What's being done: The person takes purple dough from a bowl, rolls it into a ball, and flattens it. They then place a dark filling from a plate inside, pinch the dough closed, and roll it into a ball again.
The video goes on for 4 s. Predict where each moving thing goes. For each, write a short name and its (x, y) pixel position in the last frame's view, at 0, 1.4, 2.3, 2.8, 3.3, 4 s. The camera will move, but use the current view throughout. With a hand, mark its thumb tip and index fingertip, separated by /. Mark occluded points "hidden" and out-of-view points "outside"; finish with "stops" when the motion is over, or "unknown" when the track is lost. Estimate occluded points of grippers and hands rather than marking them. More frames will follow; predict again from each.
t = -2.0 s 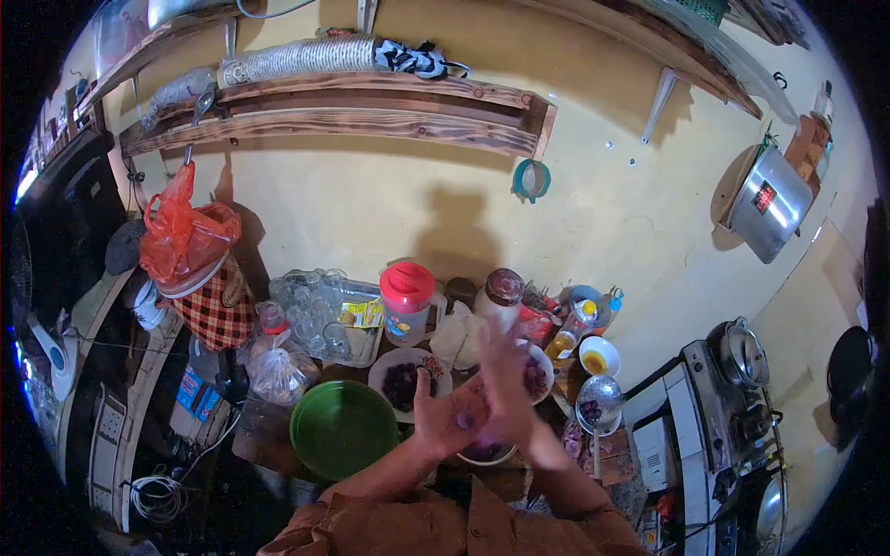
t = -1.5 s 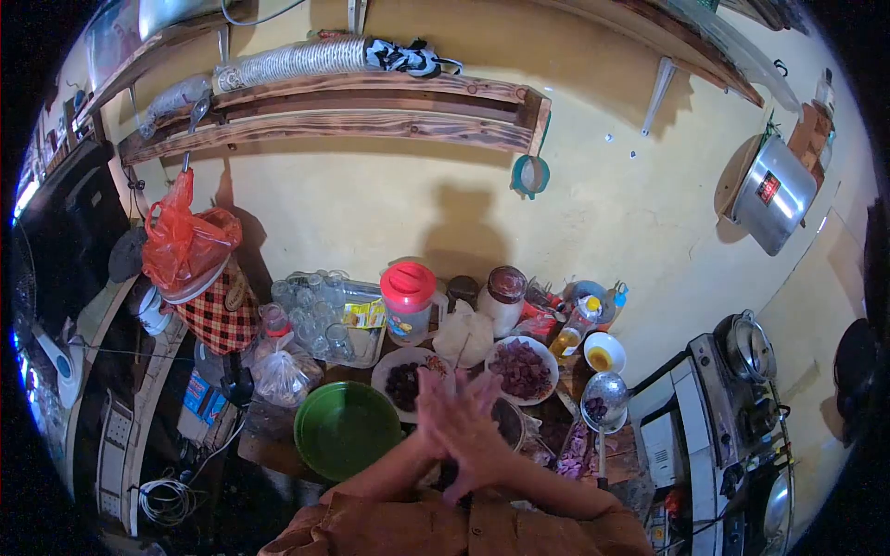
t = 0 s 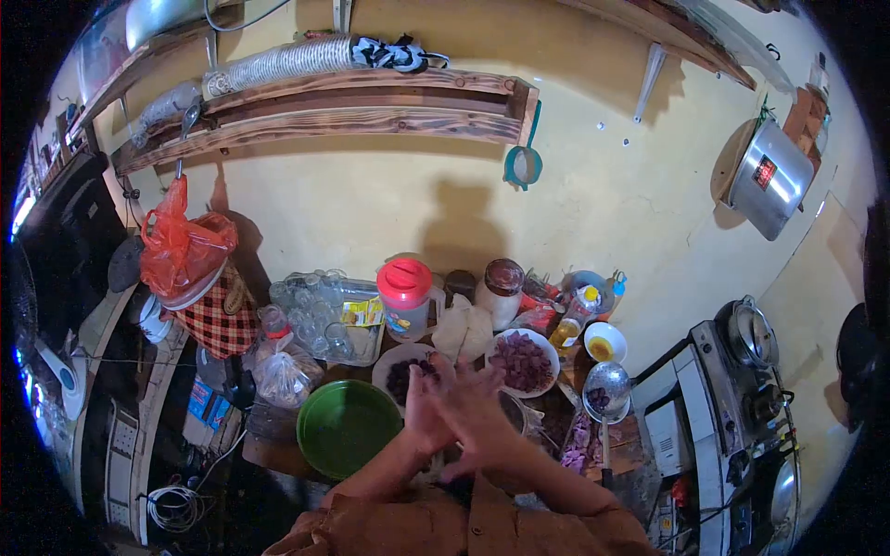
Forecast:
left hand: (413, 368)/(485, 367) (306, 413)/(314, 414) (320, 413)/(329, 412) (315, 417)/(324, 413) (306, 410)/(315, 406) (464, 366)/(499, 371)
right hand: (438, 483)/(430, 377) (487, 429)/(490, 413) (497, 414)/(502, 405) (485, 422)/(488, 418) (492, 409)/(493, 403) (483, 406)/(486, 397)

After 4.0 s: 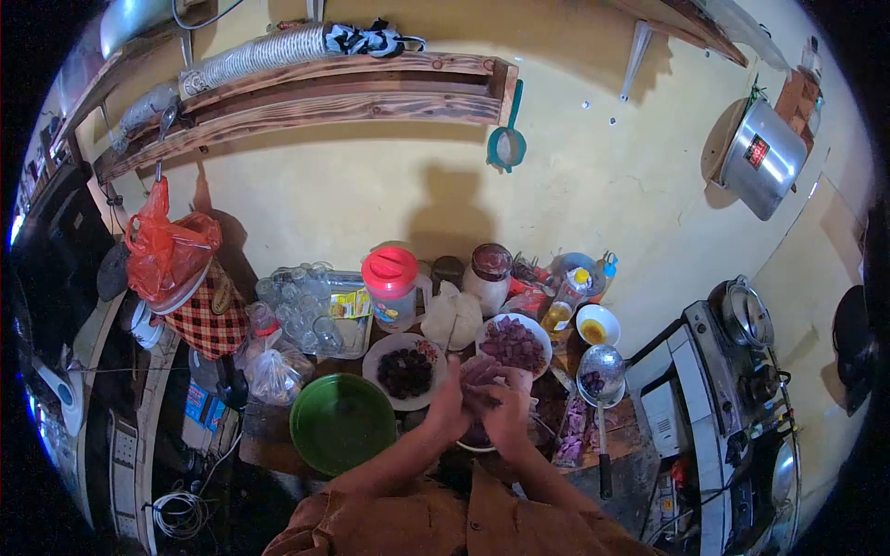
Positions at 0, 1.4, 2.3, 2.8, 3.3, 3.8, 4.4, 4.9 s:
left hand: (452, 356)/(488, 359) (475, 379)/(492, 373) (467, 379)/(497, 385) (443, 383)/(466, 392) (462, 388)/(467, 374) (454, 371)/(462, 390) (446, 379)/(462, 379) (444, 363)/(489, 363)
right hand: (472, 397)/(476, 387) (499, 395)/(506, 373) (485, 399)/(509, 369) (528, 390)/(535, 371) (531, 392)/(528, 378) (530, 396)/(526, 381) (528, 393)/(520, 380) (460, 408)/(474, 362)

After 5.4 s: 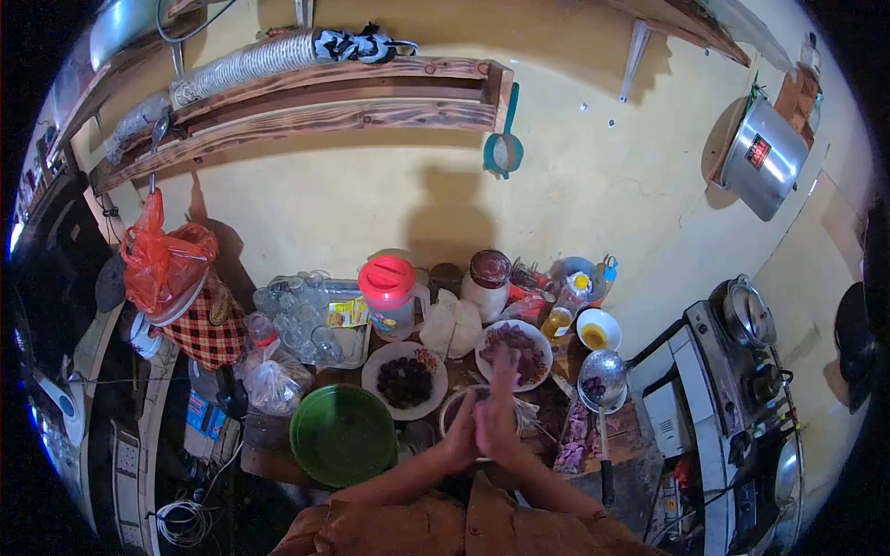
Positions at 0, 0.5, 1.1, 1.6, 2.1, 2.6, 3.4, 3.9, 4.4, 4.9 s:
left hand: (469, 389)/(500, 390) (452, 380)/(495, 382) (419, 399)/(468, 361) (435, 405)/(489, 370) (435, 376)/(501, 373) (425, 375)/(491, 369) (450, 379)/(495, 378) (455, 385)/(496, 384) (467, 395)/(504, 405) (474, 395)/(501, 401)
right hand: (472, 401)/(491, 360) (469, 405)/(503, 360) (477, 399)/(493, 362) (508, 412)/(539, 357) (467, 432)/(496, 359) (472, 427)/(467, 412) (474, 418)/(478, 403) (478, 436)/(476, 420) (479, 441)/(474, 425) (487, 430)/(485, 408)

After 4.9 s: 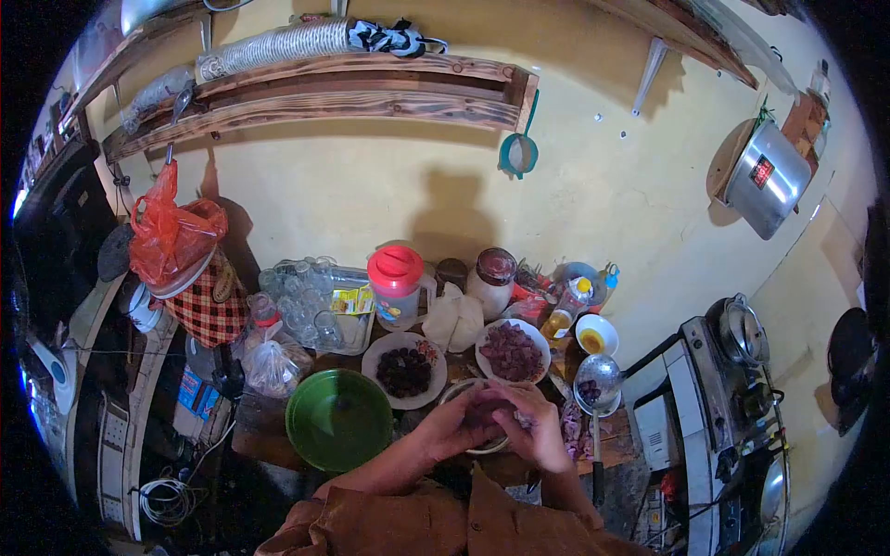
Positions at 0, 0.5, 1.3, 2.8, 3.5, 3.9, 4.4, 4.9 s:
piece of purple dough: (485, 409) (502, 407) (501, 402) (493, 398) (498, 396) (495, 401) stops
left hand: (478, 382)/(504, 390) (470, 371)/(482, 371) (495, 410)/(498, 384) (479, 397)/(476, 389) stops
right hand: (492, 414)/(491, 391) (514, 414)/(506, 398) (510, 404)/(499, 391) (496, 410)/(496, 387) (496, 408)/(503, 378) (503, 404)/(505, 382) (502, 402)/(496, 393) (510, 400)/(503, 390)

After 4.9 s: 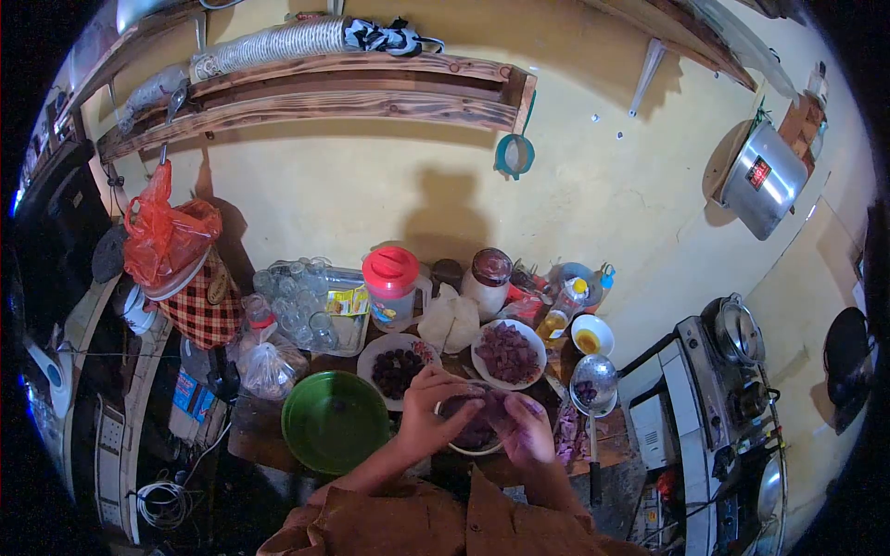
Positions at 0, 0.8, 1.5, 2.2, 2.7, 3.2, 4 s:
left hand: (477, 406)/(475, 394) (434, 370)/(461, 359) (424, 380)/(469, 361) (424, 362)/(489, 368) (442, 368)/(499, 382) (411, 373)/(486, 365) (416, 414)/(478, 339)
right hand: (507, 403)/(500, 392) (484, 407)/(490, 389) (424, 442)/(438, 377) (437, 411)/(474, 360) (454, 388)/(501, 367) (461, 430)/(499, 349) (475, 424)/(529, 325)

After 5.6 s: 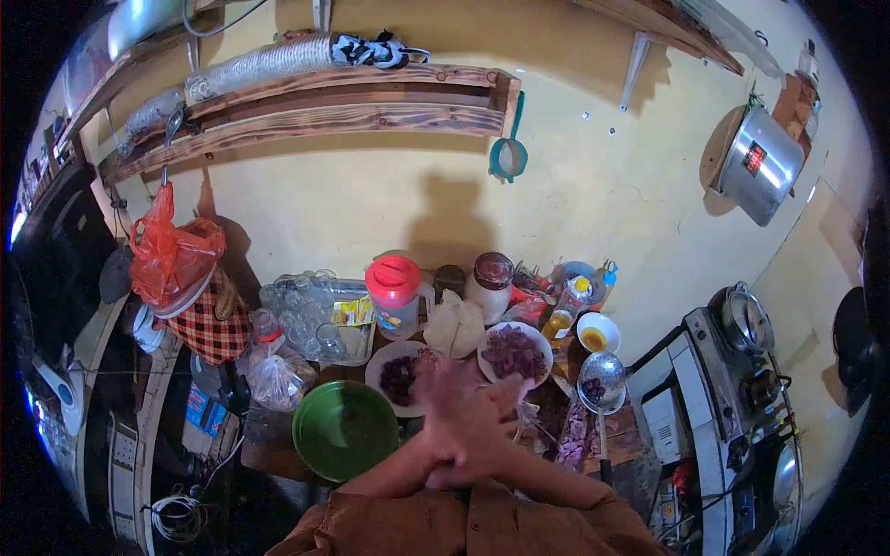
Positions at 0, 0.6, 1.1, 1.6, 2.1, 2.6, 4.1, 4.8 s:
left hand: (424, 364)/(488, 359) (434, 361)/(495, 369) (418, 357)/(497, 366) (434, 365)/(491, 362) (422, 370)/(489, 369) (495, 434)/(498, 389) unknown
right hand: (428, 461)/(440, 364) (436, 446)/(449, 365) (439, 447)/(452, 367) (421, 383)/(481, 334) (437, 449)/(460, 345) (440, 437)/(457, 384) (452, 454)/(474, 362) (441, 441)/(467, 360)

